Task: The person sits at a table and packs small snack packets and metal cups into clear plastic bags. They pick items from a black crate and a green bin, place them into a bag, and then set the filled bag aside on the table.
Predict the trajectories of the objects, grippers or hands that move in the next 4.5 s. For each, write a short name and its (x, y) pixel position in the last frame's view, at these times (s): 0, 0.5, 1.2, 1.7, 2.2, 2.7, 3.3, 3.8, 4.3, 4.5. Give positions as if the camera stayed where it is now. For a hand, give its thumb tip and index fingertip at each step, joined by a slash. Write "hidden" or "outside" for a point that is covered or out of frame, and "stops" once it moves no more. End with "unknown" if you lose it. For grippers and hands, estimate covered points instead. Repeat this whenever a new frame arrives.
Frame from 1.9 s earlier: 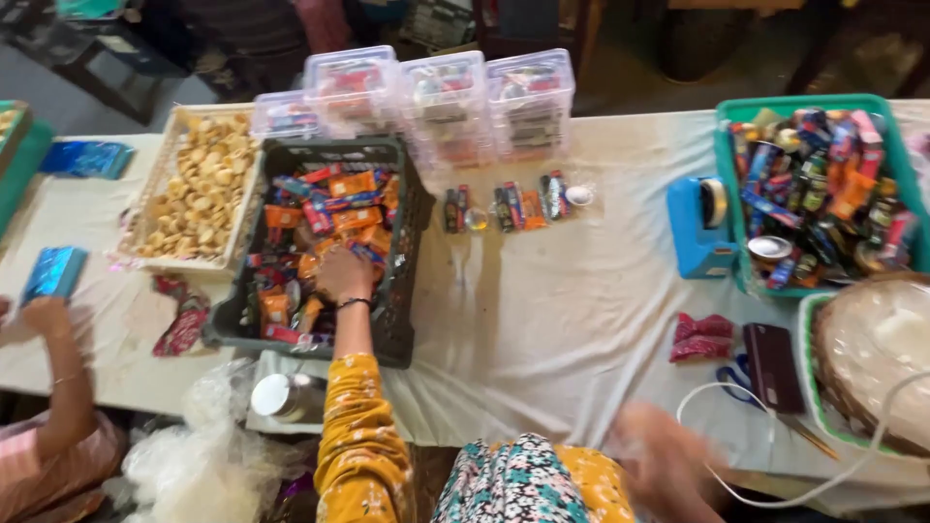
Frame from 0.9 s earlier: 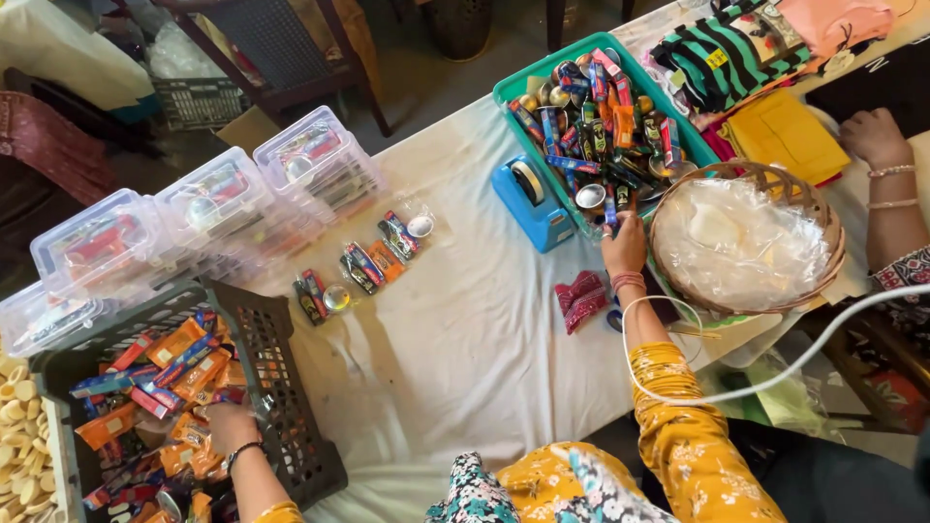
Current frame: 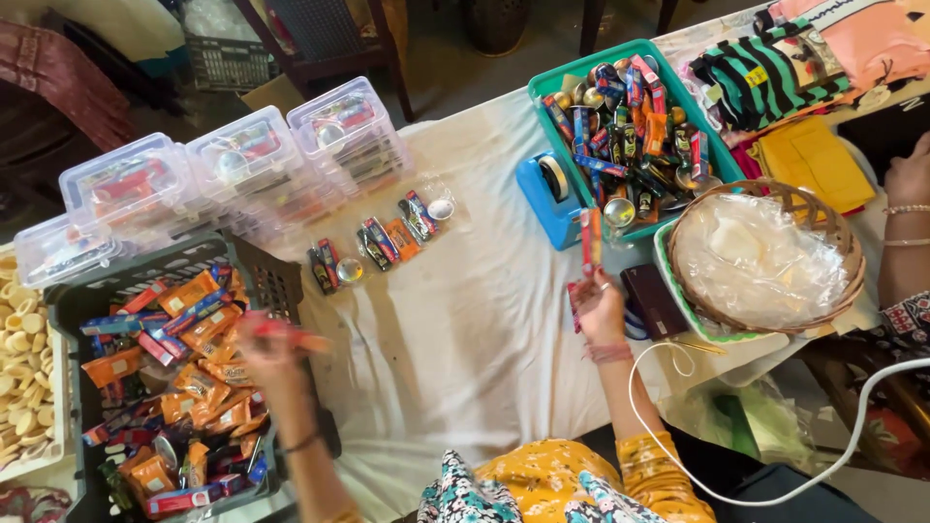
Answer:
blue and red mini toothpaste box: (591, 243) (514, 275) (451, 336) (455, 337) (448, 353) (429, 376) (394, 411) stops
red mini toothpaste box: (288, 336) (455, 357) (427, 371) (434, 364) (432, 377) (443, 373) (406, 383) (207, 416) (239, 366) (239, 366)
dark green mini bottle: hidden hidden hidden hidden (519, 321) (475, 342) (470, 340) (470, 340) (470, 340) (481, 331)
orange snack packet: hidden hidden hidden hidden hidden hidden hidden hidden (622, 226) (557, 279)
left hand: (276, 327)/(266, 329) (452, 348)/(457, 342) (447, 352)/(440, 357) (451, 355)/(445, 353) (451, 366)/(454, 367) (457, 377)/(457, 375) (421, 385)/(417, 382) (232, 409)/(189, 409) (419, 355)/(397, 336) (502, 364)/(481, 332)
right hand: (603, 273)/(601, 269) (533, 308)/(524, 307) (613, 206)/(635, 187) (609, 216)/(619, 206) (535, 337)/(529, 321) (490, 394)/(479, 369) (602, 228)/(611, 215) (623, 220)/(637, 204) (621, 235)/(622, 227) (574, 287)/(572, 274)

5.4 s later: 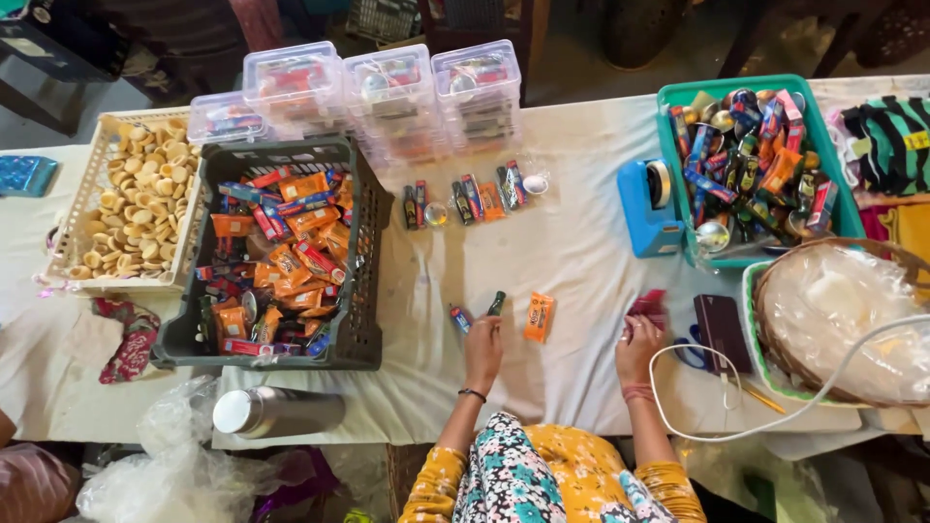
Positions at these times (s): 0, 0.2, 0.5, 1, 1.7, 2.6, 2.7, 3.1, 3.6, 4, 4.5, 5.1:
dark green mini bottle: (496, 307) (505, 314) (517, 318) (540, 326) (533, 306) (535, 352) (542, 339) (544, 361) (525, 329) (542, 342) (536, 322) (535, 332)
red patterned cloth: (645, 308) (593, 309) (518, 318) (544, 293) (522, 327) (541, 339) (532, 338) (544, 335) (533, 347) (557, 308) (538, 313) (566, 309)
left hand: (500, 329)/(500, 319) (501, 330)/(491, 315) (514, 335)/(513, 312) (541, 349)/(528, 322) (528, 339)/(516, 327) (535, 366)/(519, 335) (531, 358)/(515, 330) (538, 374)/(520, 336) (529, 355)/(491, 301) (531, 361)/(530, 343) (525, 352)/(516, 353) (526, 345)/(535, 366)
right hand: (625, 328)/(630, 313) (600, 329)/(598, 313) (527, 329)/(519, 317) (553, 289)/(549, 278) (549, 310)/(527, 315) (562, 305)/(551, 319) (560, 308)/(543, 320) (568, 300)/(553, 309) (543, 318)/(521, 328) (563, 297)/(553, 312) (557, 295)/(538, 290) (587, 311)/(585, 299)

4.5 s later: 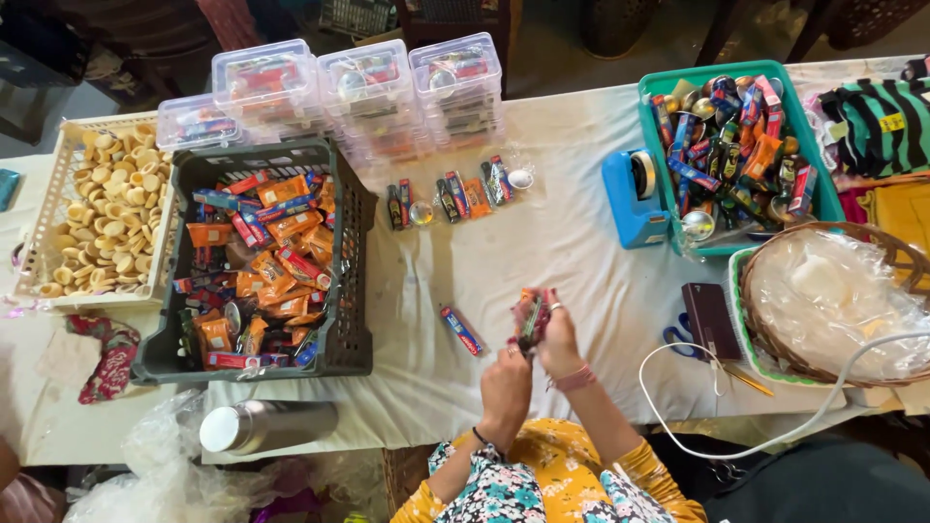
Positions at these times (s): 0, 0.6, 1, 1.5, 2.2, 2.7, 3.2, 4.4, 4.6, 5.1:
blue and red mini toothpaste box: (462, 330) (462, 330) (462, 330) (462, 330) (462, 330) (462, 330) (462, 330) (497, 312) (502, 326) (494, 327)
dark green mini bottle: (530, 323) (531, 332) (526, 363) (542, 330) (504, 336) (539, 363) (527, 337) (589, 284) stops
red patterned cloth: (533, 315) (563, 313) (533, 312) (559, 336) (510, 312) (548, 333) (541, 337) (566, 310) (557, 308) (513, 312)
left hand: (521, 354)/(511, 355) (521, 347)/(531, 367) (514, 352)/(529, 368) (516, 325)/(515, 341) (517, 343)/(513, 334) (538, 365)/(532, 388) (545, 358)/(530, 355) (475, 321)/(503, 296) (480, 332)/(503, 300) (468, 334)/(509, 323)
right hand: (550, 294)/(531, 290) (583, 311)/(580, 299) (533, 336)/(518, 328) (560, 310)/(549, 325) (519, 315)/(513, 301) (556, 319)/(549, 330) (537, 341)/(532, 324) (587, 312)/(563, 295) (564, 314)/(563, 302) (520, 345)/(507, 311)

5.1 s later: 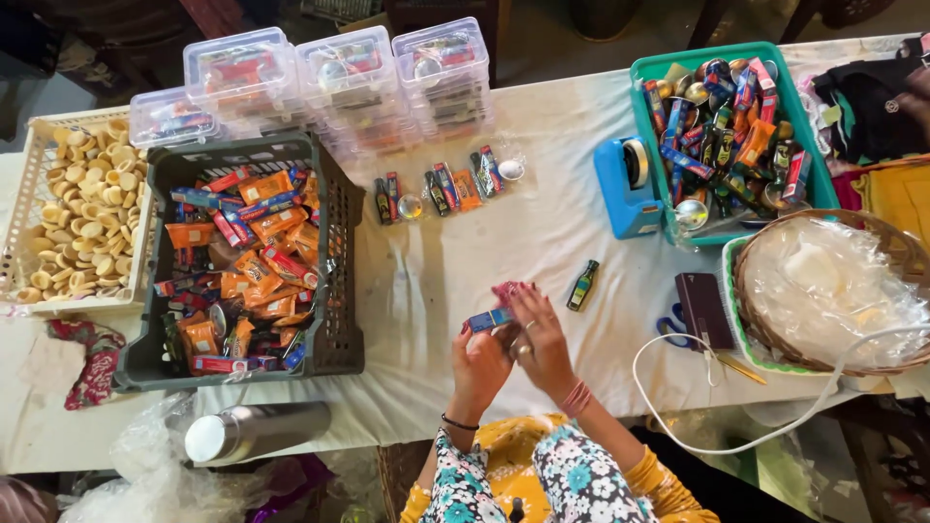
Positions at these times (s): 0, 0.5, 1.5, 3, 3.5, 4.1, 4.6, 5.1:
blue and red mini toothpaste box: (490, 320) (489, 315) (489, 305) (533, 365) (541, 352) (497, 305) (494, 322) (440, 302)
red patterned cloth: (509, 305) (484, 314) (498, 349) (540, 315) (543, 309) (491, 346) (548, 305) (571, 304)
left hand: (463, 328)/(505, 316) (457, 326)/(487, 318) (479, 322)/(482, 306) (529, 347)/(541, 374) (524, 350)/(533, 377) (465, 317)/(481, 314) (501, 332)/(491, 320) (531, 317)/(516, 285)
right hand: (516, 338)/(502, 303) (512, 341)/(492, 312) (501, 341)/(502, 324) (571, 292)/(545, 291) (568, 287)/(547, 291) (509, 334)/(505, 325) (570, 295)/(547, 301) (602, 298)/(583, 289)

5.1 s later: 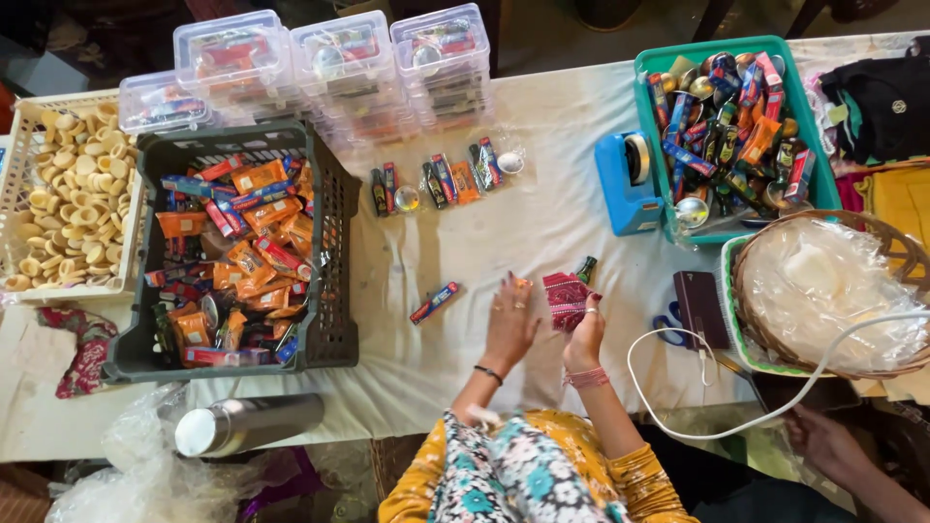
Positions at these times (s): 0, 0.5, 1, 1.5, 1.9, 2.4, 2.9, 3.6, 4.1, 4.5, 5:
orange snack packet: (519, 286) (504, 281) (498, 279) (491, 277) (493, 279) (517, 317) (509, 293) (470, 292) (491, 310) (485, 306) (479, 304)
red patterned cloth: (567, 299) (502, 296) (515, 274) (492, 295) (490, 300) (534, 296) (518, 290) (490, 307) (520, 304) (512, 311) (501, 296)
left hand: (527, 312)/(512, 280) (499, 298)/(500, 273) (487, 303)/(504, 281) (486, 303)/(495, 277) (480, 302)/(493, 279) (512, 313)/(513, 303) (501, 306)/(506, 289) (476, 301)/(495, 286) (487, 303)/(497, 290) (490, 297)/(501, 280) (473, 296)/(483, 274)
right hand: (598, 294)/(579, 284) (508, 310)/(514, 279) (503, 304)/(513, 269) (500, 315)/(504, 277) (498, 316)/(506, 278) (532, 287)/(526, 291) (514, 310)/(507, 295) (505, 322)/(504, 291) (522, 303)/(514, 307) (521, 305)/(513, 303) (499, 317)/(503, 292)

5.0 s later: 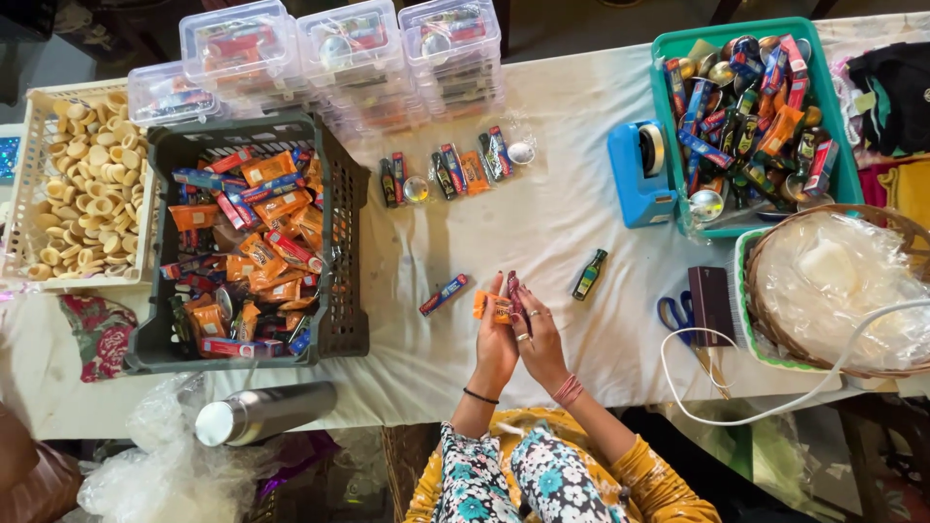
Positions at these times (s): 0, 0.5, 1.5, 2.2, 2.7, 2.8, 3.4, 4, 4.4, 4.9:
dark green mini bottle: (590, 275) (590, 275) (590, 275) (590, 275) (590, 275) (590, 275) (590, 275) (590, 275) (601, 279) (591, 318)
orange snack packet: (493, 307) (474, 296) (474, 294) (481, 297) (509, 307) (520, 311) (519, 324) (494, 290) stops
red patterned cloth: (514, 299) (503, 300) (501, 297) (507, 297) (538, 316) (543, 317) (542, 342) (504, 332) (597, 353) (590, 301)
left hand: (486, 298)/(496, 276) (474, 291)/(486, 268) (491, 294)/(500, 275) (476, 287)/(497, 265) (505, 295)/(519, 282) (504, 296)/(518, 286) (501, 309)/(518, 308) (460, 305)/(460, 296) (594, 297)/(574, 282) (590, 336)/(577, 321)
right hand: (513, 321)/(517, 295) (510, 321)/(505, 295) (501, 335)/(497, 305) (508, 320)/(511, 305) (542, 309)/(538, 299) (544, 312)/(541, 302) (537, 328)/(528, 327) (515, 312)/(508, 311) (597, 349)/(588, 349) (599, 308)/(586, 305)

